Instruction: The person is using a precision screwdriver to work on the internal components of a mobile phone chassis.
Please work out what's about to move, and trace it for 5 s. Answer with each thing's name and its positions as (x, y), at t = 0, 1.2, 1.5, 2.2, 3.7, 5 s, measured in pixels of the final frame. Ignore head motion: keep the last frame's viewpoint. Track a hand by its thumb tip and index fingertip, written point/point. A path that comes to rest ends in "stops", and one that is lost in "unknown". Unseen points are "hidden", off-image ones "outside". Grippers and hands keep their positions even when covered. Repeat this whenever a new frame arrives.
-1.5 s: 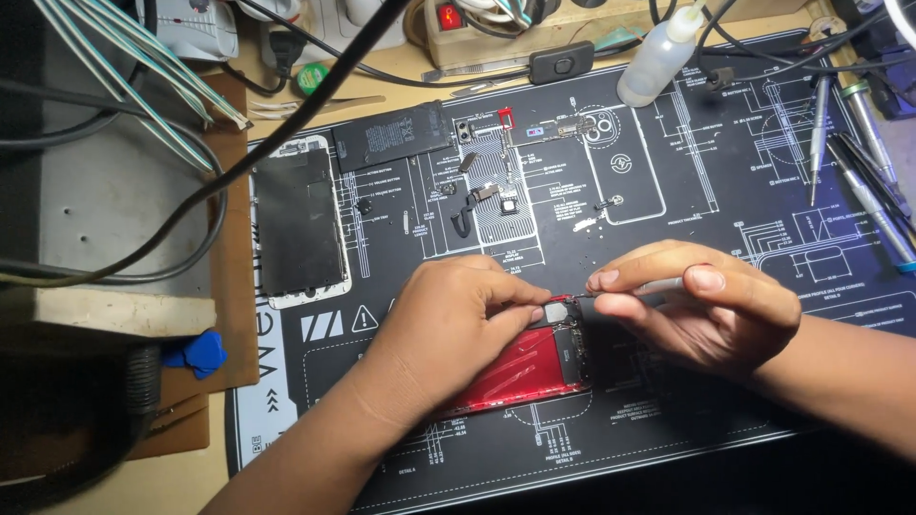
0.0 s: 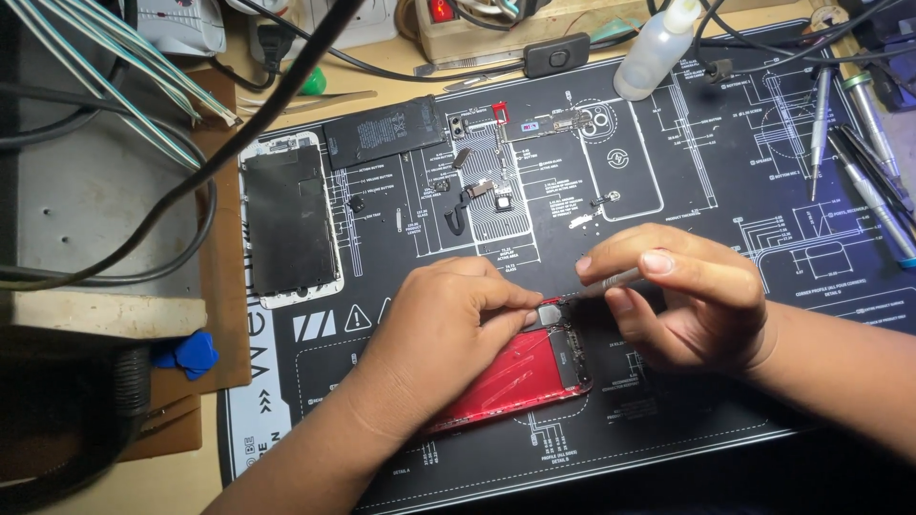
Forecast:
silver precision screwdriver with red cap: (613, 280) (606, 288) (603, 290) (858, 137) (825, 135) (820, 133)
right hand: (620, 292)/(658, 269) (593, 302)/(634, 289) (587, 303)/(625, 287) (845, 135)/(821, 133) (796, 128)/(906, 63) (806, 127)/(906, 57)

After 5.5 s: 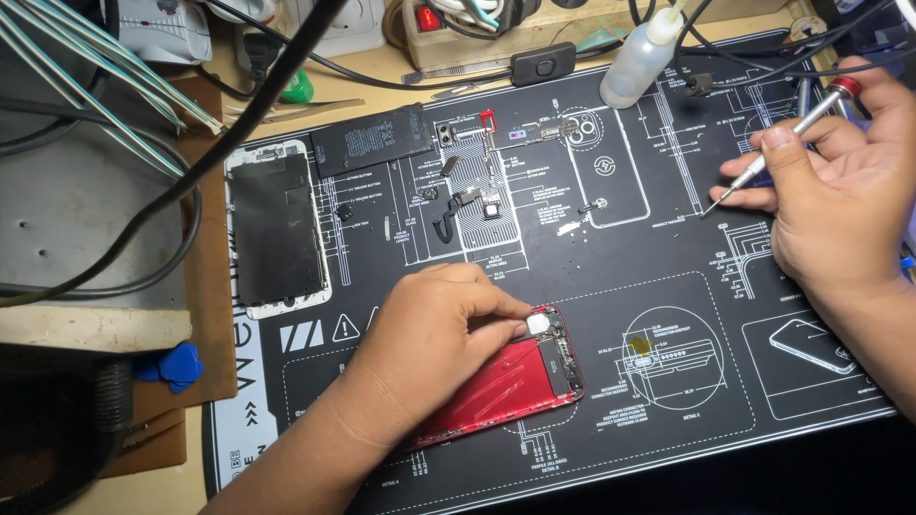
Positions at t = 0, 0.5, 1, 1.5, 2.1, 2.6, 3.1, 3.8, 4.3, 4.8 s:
silver precision screwdriver with red cap: (784, 143) (785, 144) (786, 141) (802, 171) (700, 310) (640, 306) (613, 317) (604, 313) (599, 336) (591, 359)
right hand: (770, 128)/(841, 75) (772, 127)/(843, 72) (773, 127)/(849, 67) (822, 141)/(808, 150) (772, 304)/(656, 309) (622, 317)/(700, 284) (596, 333)/(655, 302) (582, 332)/(638, 295) (593, 347)/(614, 346) (604, 392)/(563, 340)

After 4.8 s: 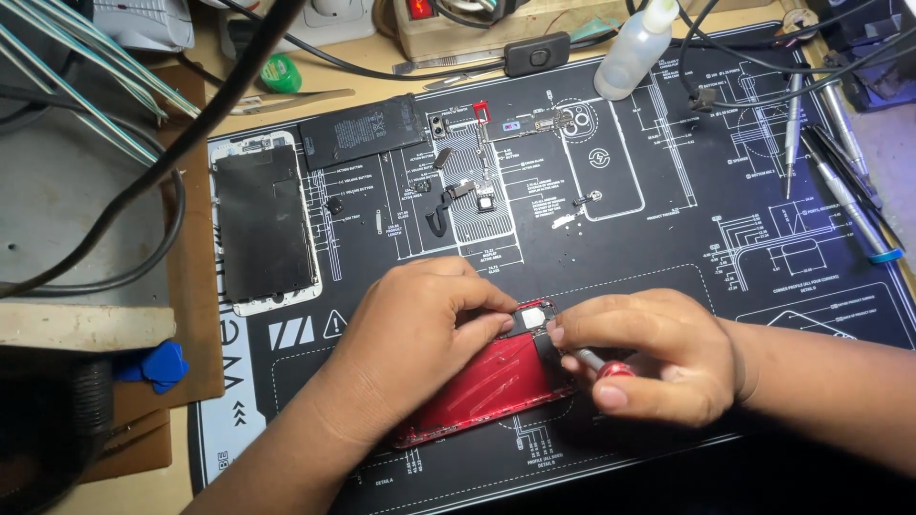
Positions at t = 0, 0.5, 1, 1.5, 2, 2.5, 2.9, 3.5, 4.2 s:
silver precision screwdriver with red cap: (590, 359) (612, 324) (607, 313) (594, 340) (593, 355) (575, 337) (556, 334) (554, 332) (546, 327)
right hand: (603, 392)/(560, 339) (593, 340)/(645, 314) (625, 313)/(568, 316) (592, 346)/(561, 327) (595, 371)/(542, 346) (575, 346)/(540, 332) (549, 344)/(574, 335) (549, 343)/(575, 333) (540, 340)/(566, 319)

